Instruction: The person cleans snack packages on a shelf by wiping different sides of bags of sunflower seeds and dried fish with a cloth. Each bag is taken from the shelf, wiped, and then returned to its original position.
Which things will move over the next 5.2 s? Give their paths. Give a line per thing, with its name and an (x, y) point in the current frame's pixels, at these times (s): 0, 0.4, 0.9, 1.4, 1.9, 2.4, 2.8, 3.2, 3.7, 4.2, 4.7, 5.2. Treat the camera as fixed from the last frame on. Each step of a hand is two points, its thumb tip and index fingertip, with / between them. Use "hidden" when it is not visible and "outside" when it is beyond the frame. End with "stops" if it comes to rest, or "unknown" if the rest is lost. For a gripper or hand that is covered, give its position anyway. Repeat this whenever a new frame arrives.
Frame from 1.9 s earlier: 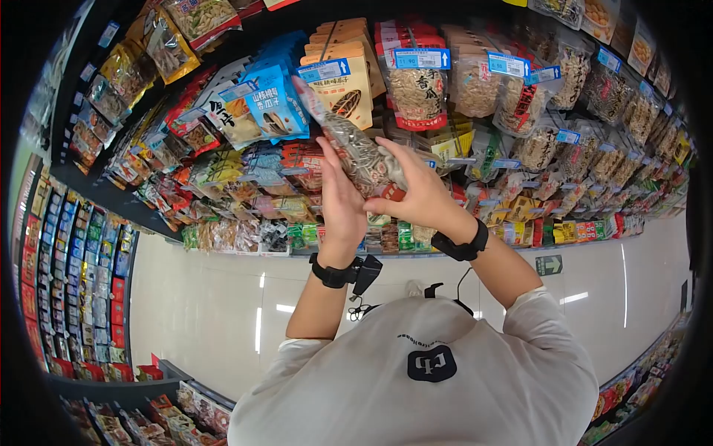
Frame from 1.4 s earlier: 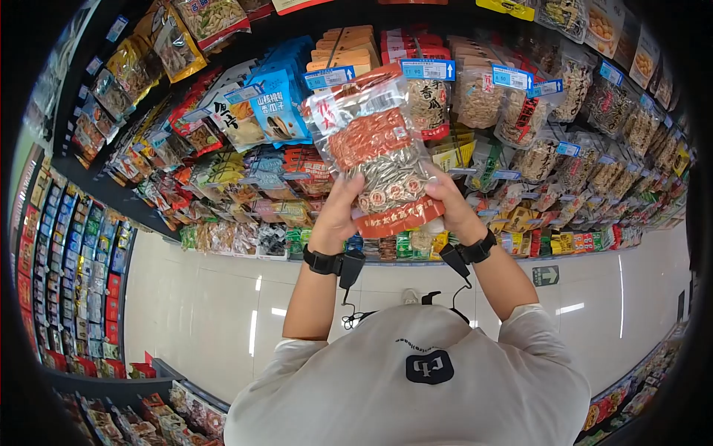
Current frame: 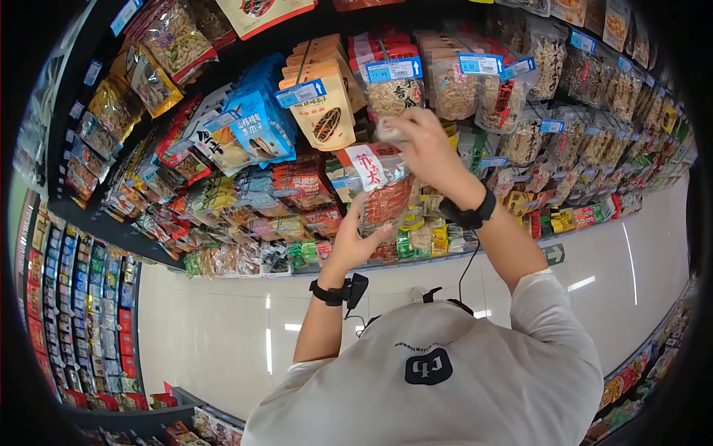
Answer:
clear and red sunflower seed bag: (377, 192) (384, 189) (373, 192) (375, 188) (326, 171) (363, 194) (362, 191) (367, 199) (373, 183) (364, 188) (346, 180) (352, 184)
grey-white cloth: (389, 130) (414, 136) (427, 148) (406, 146) (376, 202) (391, 172) (379, 176) (387, 183) (377, 207) (363, 216) (379, 231) (377, 200)
left hand: (391, 228)/(368, 190) (390, 230)/(373, 193) (380, 227)/(362, 195) (381, 220)/(364, 193) (340, 198)/(334, 180) (371, 216)/(353, 192) (344, 202)/(353, 190) (346, 208)/(366, 197) (347, 193)/(372, 184) (337, 197)/(371, 188) (317, 192)/(348, 175) (325, 195)/(351, 179)
right hand: (399, 144)/(386, 126) (420, 143)/(411, 127) (424, 153)/(420, 130) (421, 162)/(413, 141) (394, 209)/(380, 190) (398, 186)/(390, 166) (382, 191)/(380, 165) (388, 191)/(390, 174) (386, 220)/(368, 202) (380, 226)/(358, 210) (394, 240)/(373, 232) (394, 214)/(366, 207)

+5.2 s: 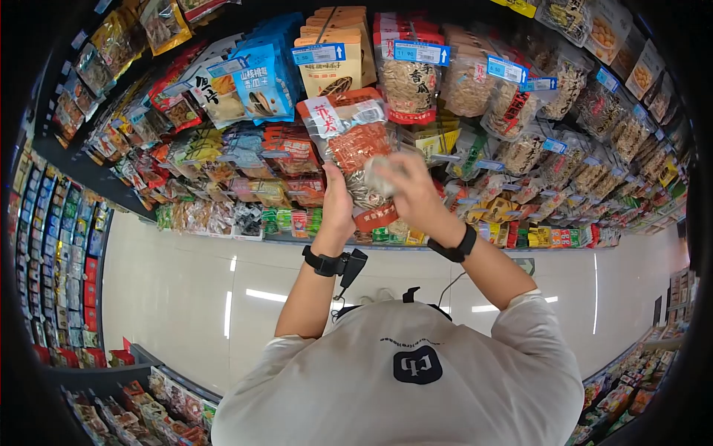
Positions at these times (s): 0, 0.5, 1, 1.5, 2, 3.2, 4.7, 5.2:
clear and red sunflower seed bag: (355, 156) (360, 164) (365, 155) (369, 118) (433, 17) outside outside outside
grey-white cloth: (380, 176) (384, 176) (361, 189) (397, 149) (504, 16) outside (492, 215) (485, 268)
left hand: (326, 161)/(354, 150) (385, 203)/(342, 151) (380, 204)/(340, 155) (392, 179)/(356, 122) outside outside (353, 181)/(354, 177) (323, 326)/(323, 327)
right hand: (393, 194)/(369, 181) (396, 184)/(380, 156) (379, 199)/(355, 182) (377, 162)/(400, 118) outside outside (485, 217)/(497, 208) (463, 355)/(464, 354)

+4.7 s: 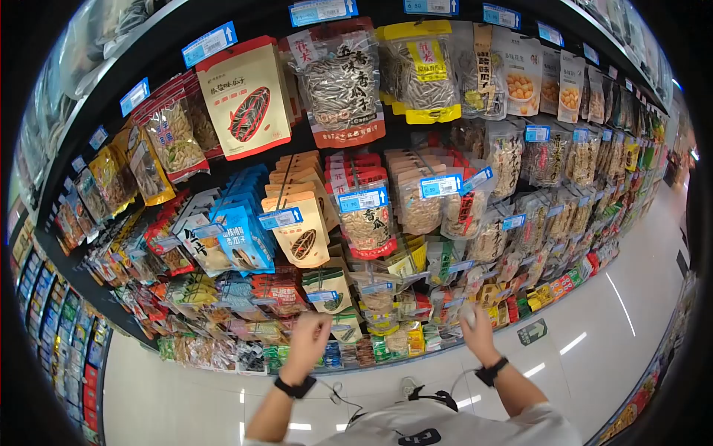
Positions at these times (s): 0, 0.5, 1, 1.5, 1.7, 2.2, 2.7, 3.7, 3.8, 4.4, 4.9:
cream sunflower seed bag with red trim: (245, 99) (245, 99) (245, 99) (245, 99) (245, 99) (245, 99) (245, 99) (243, 101) (243, 100) (229, 161) (268, 293)
grey-white cloth: (468, 314) (483, 357) (490, 381) (464, 394) (452, 399) (419, 410) (430, 373) (278, 107) (273, 107) (271, 171) (280, 256)
left hand: (329, 325)/(329, 321) (339, 445)/outside (346, 434)/(344, 430) outside outside outside/(283, 443) (277, 420)/(278, 417) (232, 122)/(220, 118) (231, 119)/(221, 118) (223, 178)/(228, 161) (269, 306)/(265, 289)
right hand: (461, 319)/(471, 306) (492, 435)/(494, 434) (486, 383)/(487, 382) (485, 414)/(486, 412) (463, 407)/(462, 405) (413, 414)/(421, 409) (423, 379)/(431, 362) (265, 105)/(277, 94) (261, 104)/(269, 95) (261, 173)/(267, 151) (290, 271)/(280, 242)

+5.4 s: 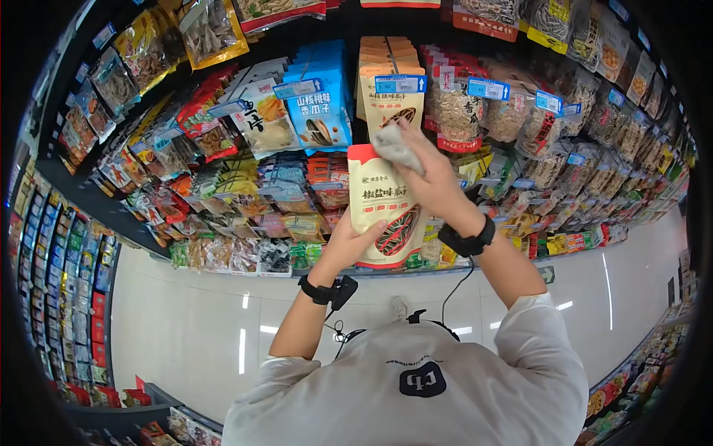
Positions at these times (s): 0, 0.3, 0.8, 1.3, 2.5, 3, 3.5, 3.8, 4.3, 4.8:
cream sunflower seed bag with red trim: (385, 206) (394, 217) (384, 212) (382, 202) (360, 185) (359, 182) (380, 188) (376, 188) (357, 190) (356, 185)
grey-white cloth: (396, 147) (381, 178) (419, 162) (399, 168) (400, 193) (389, 228) (383, 186) (374, 230) (435, 198) (401, 229)
left hand: (385, 223)/(379, 197) (392, 233)/(386, 201) (380, 225)/(369, 199) (382, 217)/(373, 192) (332, 190)/(367, 178) (330, 186)/(365, 172) (356, 187)/(384, 176) (353, 192)/(380, 183) (352, 195)/(357, 181) (349, 190)/(355, 176)
right hand: (401, 167)/(393, 137) (406, 190)/(387, 165) (416, 176)/(414, 148) (408, 179)/(404, 150) (410, 211)/(402, 180) (402, 236)/(384, 211) (397, 207)/(381, 176) (396, 237)/(371, 222) (438, 213)/(438, 185) (410, 234)/(398, 214)

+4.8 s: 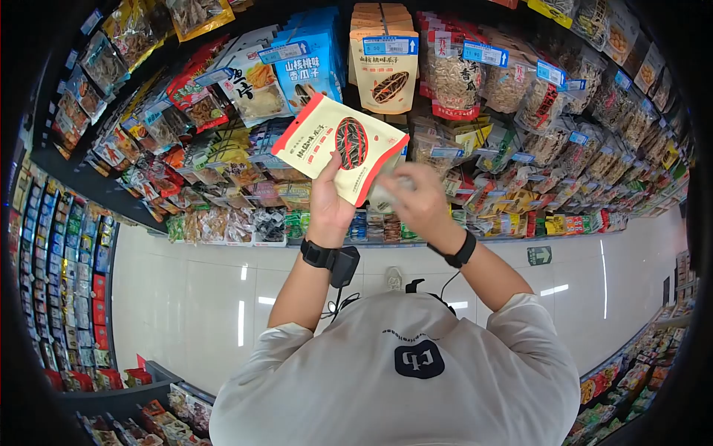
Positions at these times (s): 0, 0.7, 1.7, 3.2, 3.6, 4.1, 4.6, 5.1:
cream sunflower seed bag with red trim: (341, 147) (338, 144) (415, 166) (395, 171) (373, 154) (356, 144) (361, 140) (344, 132)
grey-white cloth: (387, 193) (395, 187) hidden (412, 87) (393, 110) (391, 157) (376, 187) (387, 125)
left hand: (333, 152)/(341, 138) (337, 150)/(342, 134) (397, 186)/(385, 158) (394, 186)/(388, 167) (369, 167)/(361, 148) (348, 142)/(362, 135) (338, 144)/(370, 135) (326, 141)/(347, 125)
right hand: (397, 199)/(383, 177) (406, 188)/(394, 169) (443, 183)/(443, 166) (405, 93)/(416, 82) (386, 132)/(389, 113) (398, 162)/(391, 137) (390, 182)/(372, 165) (389, 138)/(387, 113)

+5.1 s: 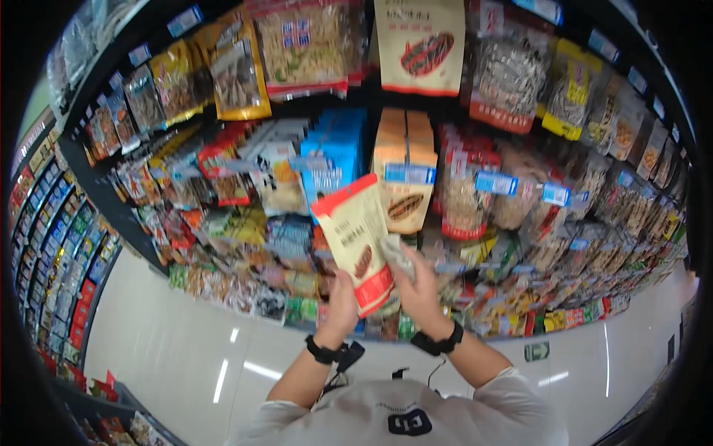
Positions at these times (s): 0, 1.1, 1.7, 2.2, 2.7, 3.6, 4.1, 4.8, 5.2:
cream sunflower seed bag with red trim: (356, 245) (422, 65) (420, 36) (417, 41) stops
grey-white cloth: (397, 256) (495, 19) outside outside (481, 228) (462, 375) (444, 373) (412, 369) (418, 165)
left hand: (340, 265)/(361, 250) (409, 21)/(396, 18) outside outside (362, 252)/(365, 245) (295, 406)/(297, 406) (276, 422)/(274, 420) (247, 357)/(250, 359) (214, 213)/(216, 207)
right hand: (397, 269)/(398, 245) (466, 10)/(468, 12) outside outside (466, 237)/(479, 218) (455, 377)/(456, 376) (431, 403)/(439, 400) (411, 362)/(420, 365) (409, 170)/(422, 151)

